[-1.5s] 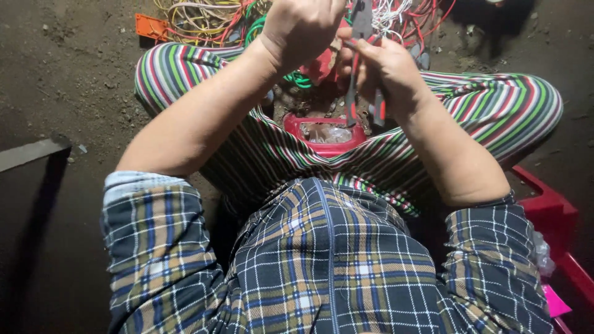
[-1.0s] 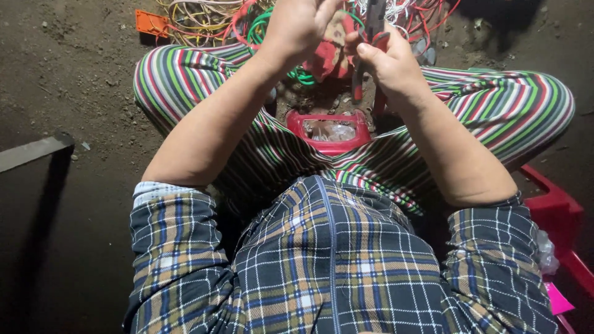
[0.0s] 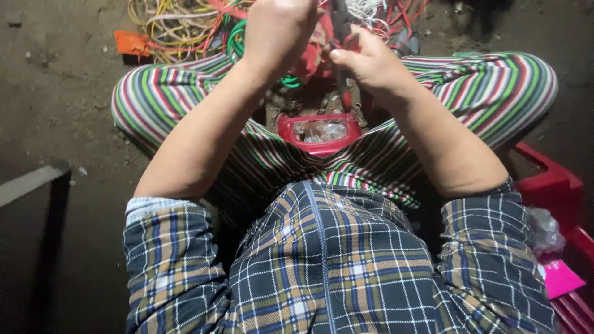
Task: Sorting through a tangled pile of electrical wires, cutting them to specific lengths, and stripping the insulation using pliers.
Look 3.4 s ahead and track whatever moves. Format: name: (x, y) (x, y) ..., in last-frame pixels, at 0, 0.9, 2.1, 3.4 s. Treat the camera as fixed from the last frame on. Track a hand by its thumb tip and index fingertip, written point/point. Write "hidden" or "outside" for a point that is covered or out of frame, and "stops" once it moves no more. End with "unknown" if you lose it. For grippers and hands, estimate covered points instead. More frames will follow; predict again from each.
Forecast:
pliers with red and black handles: (342, 42) (327, 25) (345, 40) (360, 31)
red electrical wire: (227, 9) outside (218, 38) hidden
left hand: (318, 15)/(310, 6) (313, 12)/(316, 7) outside outside/(327, 19)
right hand: (335, 57)/(329, 44) (321, 57)/(320, 49) (337, 56)/(329, 44) (350, 43)/(343, 18)

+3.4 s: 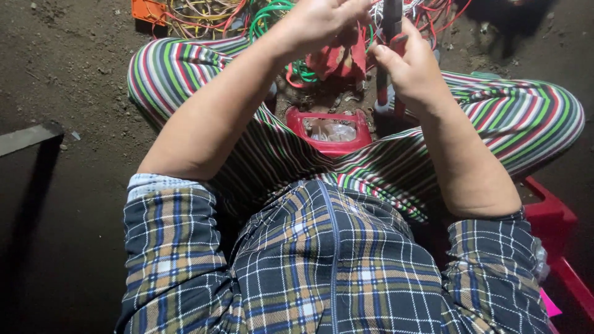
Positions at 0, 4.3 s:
pliers with red and black handles: (391, 42) (417, 36)
right hand: (379, 52)/(376, 27) (401, 40)/(402, 25)

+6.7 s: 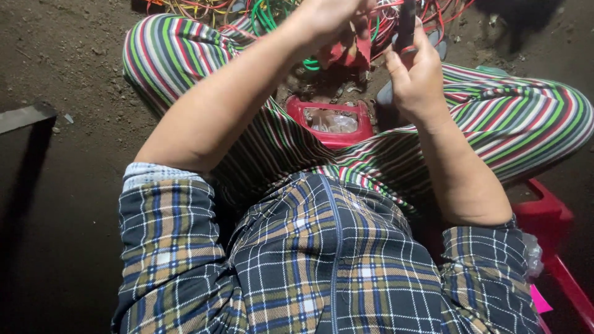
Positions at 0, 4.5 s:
pliers with red and black handles: (405, 39) (394, 53)
red electrical wire: (382, 6) (276, 6)
left hand: (367, 2)/(372, 23) (377, 3)/(370, 8)
right hand: (390, 54)/(393, 26) (393, 69)/(381, 49)

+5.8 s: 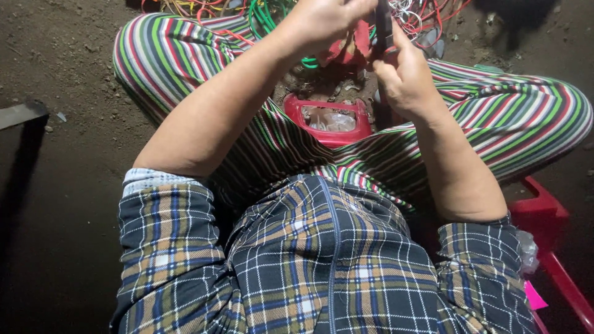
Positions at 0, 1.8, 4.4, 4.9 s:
pliers with red and black handles: (384, 45) (377, 51) (426, 30) (399, 32)
red electrical wire: (223, 31) (267, 23) outside (379, 5)
left hand: (369, 3)/(366, 24) (370, 0)/(361, 14) outside (364, 14)/(374, 27)
right hand: (382, 66)/(381, 15) (374, 72)/(362, 48) (415, 36)/(414, 17) (391, 53)/(394, 3)

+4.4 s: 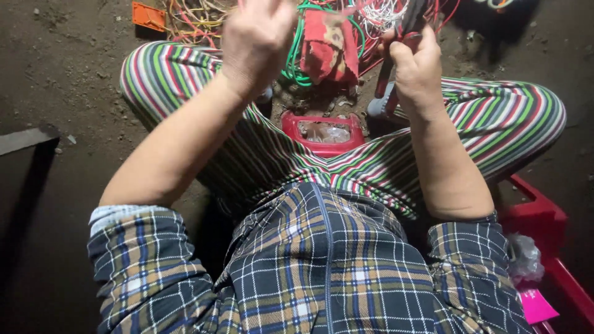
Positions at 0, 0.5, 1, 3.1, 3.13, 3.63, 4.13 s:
pliers with red and black handles: (406, 39) (379, 42) (368, 57) (364, 55) (369, 56) (366, 64) (360, 61)
red electrical wire: (342, 14) (358, 19) (349, 14) (343, 23) (344, 23) (343, 24) (246, 30)
left hand: (286, 14)/(288, 0) (343, 29)/(353, 40) (334, 22)/(339, 8) (328, 23)/(325, 51) (328, 25)/(328, 51) (324, 32)/(326, 42) unknown
right hand: (395, 46)/(393, 28) (375, 62)/(373, 16) (368, 72)/(358, 39) (369, 75)/(354, 32) (369, 75)/(355, 39) (369, 84)/(350, 50) (360, 79)/(346, 58)

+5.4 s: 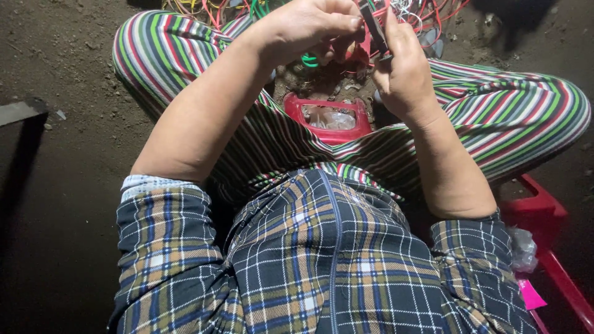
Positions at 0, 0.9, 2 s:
pliers with red and black handles: (381, 48) (381, 51) (374, 60)
red electrical wire: (366, 13) (371, 11) (361, 34)
right hand: (379, 66)/(385, 8) (379, 71)/(370, 32) (376, 80)/(357, 56)

